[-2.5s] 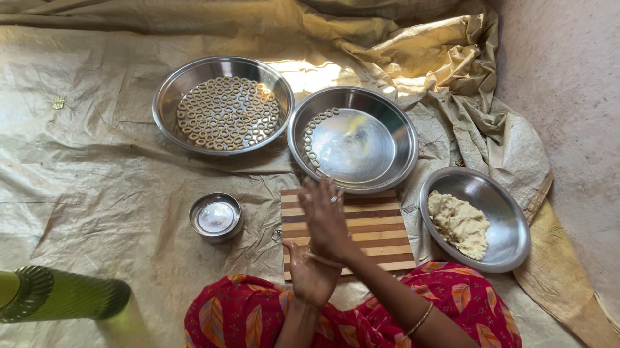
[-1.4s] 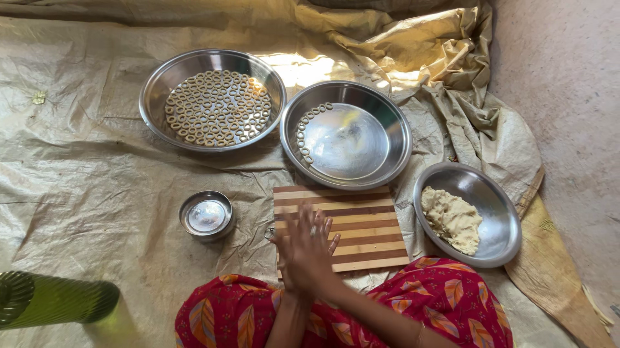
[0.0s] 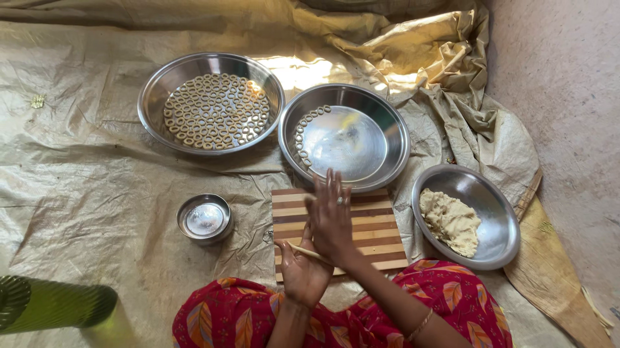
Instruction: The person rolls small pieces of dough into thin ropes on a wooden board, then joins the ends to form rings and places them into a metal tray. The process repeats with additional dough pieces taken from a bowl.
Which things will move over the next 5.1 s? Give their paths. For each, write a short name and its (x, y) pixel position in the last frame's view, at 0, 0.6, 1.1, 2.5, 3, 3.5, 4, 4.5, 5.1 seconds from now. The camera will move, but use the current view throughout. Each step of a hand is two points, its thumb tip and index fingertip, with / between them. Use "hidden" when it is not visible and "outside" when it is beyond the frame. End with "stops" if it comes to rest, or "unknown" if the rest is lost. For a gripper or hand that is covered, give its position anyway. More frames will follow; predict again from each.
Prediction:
small rope of pale dough: (306, 251) (300, 250) (300, 245) (293, 244) (316, 249) (322, 247) (313, 261) (317, 269) hidden
left hand: (279, 241)/(316, 217) (254, 237)/(295, 207) (269, 233)/(297, 214) (317, 245)/(302, 212) (285, 230)/(329, 216) (304, 235)/(333, 220) (292, 230)/(326, 212) (298, 229)/(313, 211) (279, 246)/(307, 229)
right hand: (307, 203)/(316, 173) (325, 214)/(333, 197) (321, 258)/(322, 255) (348, 249)/(350, 247) (447, 222)/(446, 210) (325, 255)/(325, 243) (324, 273)/(318, 259) (327, 265)/(326, 252) (284, 236)/(275, 209)

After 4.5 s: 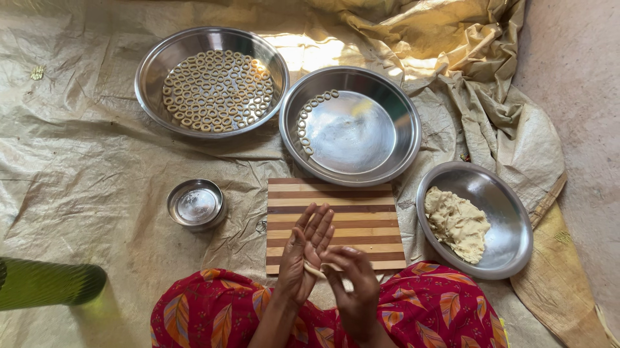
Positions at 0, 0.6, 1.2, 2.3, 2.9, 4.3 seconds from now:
small rope of pale dough: (314, 270) hidden hidden (292, 240) hidden (310, 256)
left hand: (295, 226)/(315, 206) (276, 239)/(308, 222) (276, 234)/(321, 219) (281, 236)/(314, 221) (278, 237)/(314, 219) (271, 230)/(313, 211)
right hand: (324, 267)/(324, 253) (280, 232)/(272, 202) (287, 225)/(283, 191) (282, 228)/(275, 191) (281, 230)/(272, 195) (296, 202)/(282, 183)

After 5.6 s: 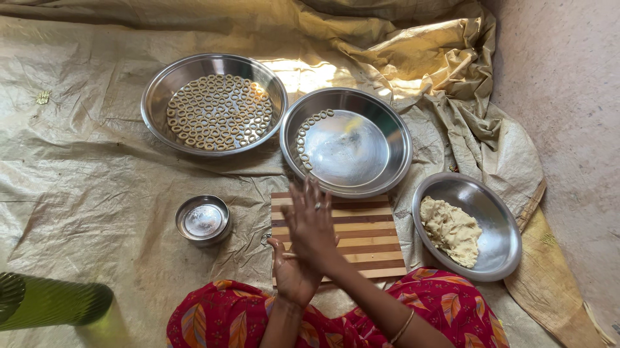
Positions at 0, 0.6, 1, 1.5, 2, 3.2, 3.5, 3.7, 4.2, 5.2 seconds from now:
small rope of pale dough: (291, 255) (303, 264) (303, 262) (303, 259) (303, 256) (302, 259) (302, 260) (303, 258) (327, 258) (339, 240)
left hand: (266, 239)/(308, 218) (267, 240)/(310, 219) (266, 243)/(298, 212) (267, 244)/(296, 214) (269, 235)/(313, 215) (266, 238)/(304, 213) (265, 241)/(305, 213) (259, 240)/(299, 210) (319, 238)/(328, 234) (340, 255)/(335, 238)
right hand: (283, 207)/(293, 181) (291, 200)/(303, 173) (261, 254)/(269, 226) (268, 246)/(277, 221) (294, 196)/(305, 172) (259, 277)/(265, 240) (304, 210)/(306, 182) (333, 230)/(330, 221) (351, 249)/(346, 243) (351, 253)/(347, 247)

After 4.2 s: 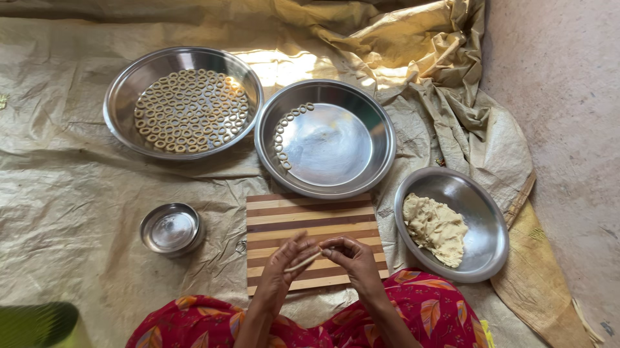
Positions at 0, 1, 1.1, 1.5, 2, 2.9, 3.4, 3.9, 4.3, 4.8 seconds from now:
small rope of pale dough: (304, 262) (317, 242) (317, 243) (314, 255) (298, 254) (307, 253) (310, 253) (317, 281) (315, 283) (319, 266)
left hand: (293, 243)/(306, 237) (318, 258)/(314, 239) (319, 262)/(311, 234) (317, 265)/(316, 258) (291, 246)/(300, 245) (301, 246)/(312, 237) (292, 242)/(297, 231) (294, 241)/(298, 233) (284, 241)/(288, 233) (299, 244)/(309, 242)
right hand: (327, 253)/(323, 246) (327, 256)/(323, 251) (326, 258)/(321, 252) (321, 259)/(318, 254) (404, 223)/(399, 212) (315, 258)/(315, 252) (320, 256)/(318, 252) (326, 265)/(322, 260) (325, 281)/(321, 278) (322, 269)/(322, 265)

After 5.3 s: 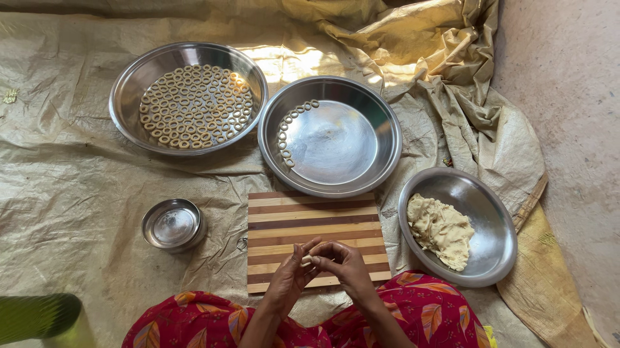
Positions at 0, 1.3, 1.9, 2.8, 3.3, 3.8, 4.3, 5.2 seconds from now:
small rope of pale dough: (307, 260) hidden hidden hidden hidden (274, 282) hidden hidden
left hand: (295, 244)/(319, 242) (251, 248)/(291, 222) (237, 257)/(285, 227) (241, 254)/(283, 221) (236, 251)/(281, 221) (239, 249)/(279, 224) (256, 250)/(295, 227) (238, 252)/(281, 220)
right hand: (317, 258)/(313, 253) (218, 304)/(223, 263) (208, 329)/(206, 279) (223, 280)/(216, 237) (216, 315)/(211, 270) (244, 222)/(250, 186) (212, 293)/(203, 248) (242, 244)/(265, 212)

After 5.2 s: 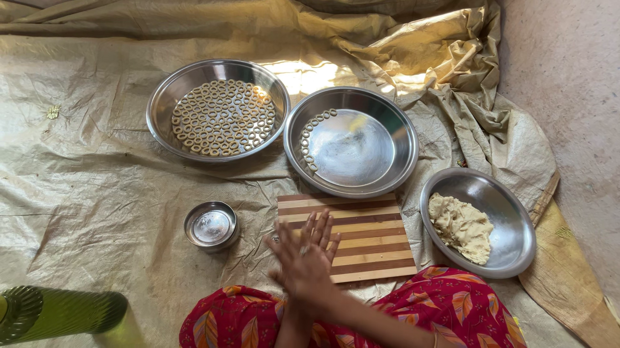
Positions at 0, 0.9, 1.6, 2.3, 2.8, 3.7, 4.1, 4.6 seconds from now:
small rope of pale dough: hidden hidden (316, 258) (344, 254) (341, 251) (341, 257) (343, 255) (341, 261)
left hand: (278, 241)/(314, 212) (278, 238)/(315, 211) (278, 240)/(313, 211) (331, 267)/(335, 268) (330, 263)/(331, 265) (337, 261)/(337, 258) (337, 264)/(339, 256) (336, 264)/(338, 265)
right hand: (277, 236)/(297, 207) (267, 278)/(259, 242) (334, 268)/(330, 255) (356, 244)/(353, 244) (356, 247)/(353, 244) (343, 259)/(345, 254) (345, 256)/(346, 251) (443, 228)/(435, 217)

